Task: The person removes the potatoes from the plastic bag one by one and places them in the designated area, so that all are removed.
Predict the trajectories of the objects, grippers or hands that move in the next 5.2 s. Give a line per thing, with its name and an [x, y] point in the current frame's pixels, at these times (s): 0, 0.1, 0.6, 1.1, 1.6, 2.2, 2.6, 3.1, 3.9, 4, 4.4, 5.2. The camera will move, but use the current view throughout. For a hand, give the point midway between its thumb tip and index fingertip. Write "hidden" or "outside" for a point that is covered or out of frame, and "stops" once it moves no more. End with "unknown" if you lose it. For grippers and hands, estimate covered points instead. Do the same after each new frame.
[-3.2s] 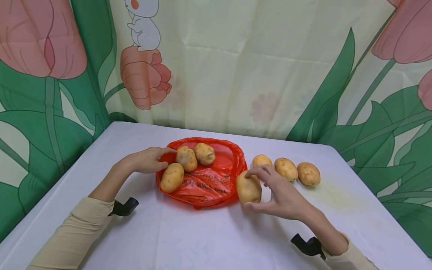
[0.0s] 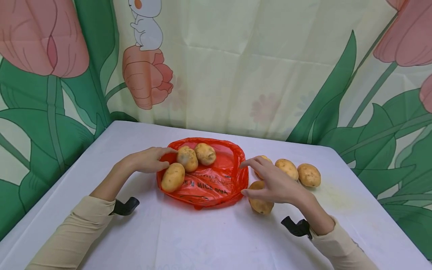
right hand: [244, 182] [241, 181] [228, 175] [222, 166] [214, 159] [208, 154] stops

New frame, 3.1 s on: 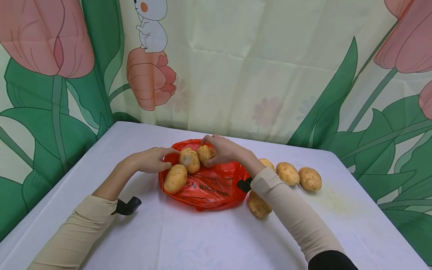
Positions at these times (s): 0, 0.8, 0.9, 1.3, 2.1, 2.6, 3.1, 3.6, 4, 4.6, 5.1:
blemished yellow-brown potato: [207, 154] [207, 154] [207, 154] [207, 154] [208, 154] [213, 150] [222, 148] [233, 154] [244, 158] [257, 166] [268, 176]
right hand: [206, 155] [207, 159] [206, 158] [207, 157] [208, 157] [212, 152] [221, 151] [234, 157] [246, 162] [259, 171] [269, 179]

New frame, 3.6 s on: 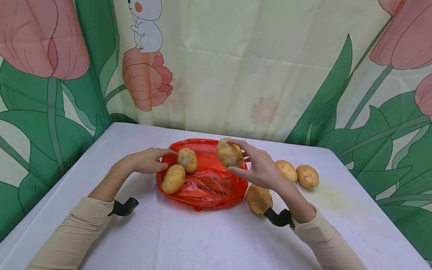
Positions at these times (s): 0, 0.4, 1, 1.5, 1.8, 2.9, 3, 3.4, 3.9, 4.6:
blemished yellow-brown potato: [229, 153] [241, 157] [254, 165] [264, 174] [271, 180] [288, 195] [289, 196] stops
right hand: [230, 156] [242, 161] [255, 170] [265, 178] [273, 184] [291, 200] [291, 200] [292, 202] stops

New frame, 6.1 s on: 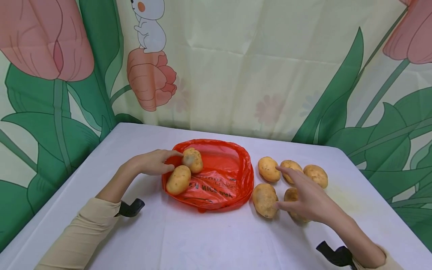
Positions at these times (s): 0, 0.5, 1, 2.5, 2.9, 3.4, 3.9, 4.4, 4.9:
right hand: [278, 187] [261, 176] [249, 168] [213, 159] [205, 160] [198, 159] [195, 159] stops

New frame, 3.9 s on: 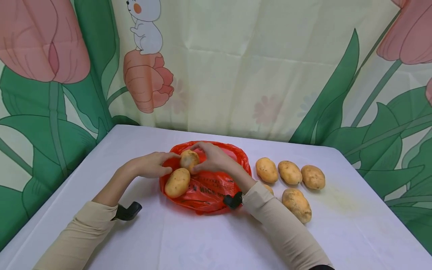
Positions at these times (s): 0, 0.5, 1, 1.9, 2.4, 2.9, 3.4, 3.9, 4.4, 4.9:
yellow potato with a gray patch: [190, 160] [189, 160] [189, 160] [192, 157] [195, 156] [198, 157] [207, 160] [221, 160] [234, 159] [249, 160]
right hand: [192, 160] [190, 162] [191, 161] [195, 157] [198, 156] [202, 160] [211, 163] [225, 163] [239, 162] [254, 162]

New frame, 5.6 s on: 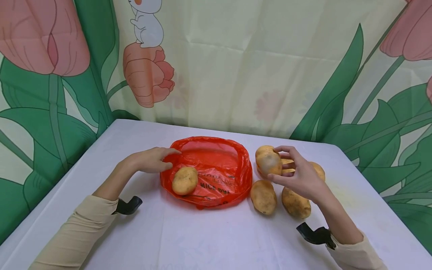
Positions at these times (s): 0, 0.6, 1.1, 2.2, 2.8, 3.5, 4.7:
yellow potato with a gray patch: [269, 162] [285, 165] [297, 172] [321, 193] [322, 200] [321, 202] [320, 214]
right hand: [274, 163] [291, 169] [302, 173] [328, 192] [327, 198] [326, 199] [277, 172]

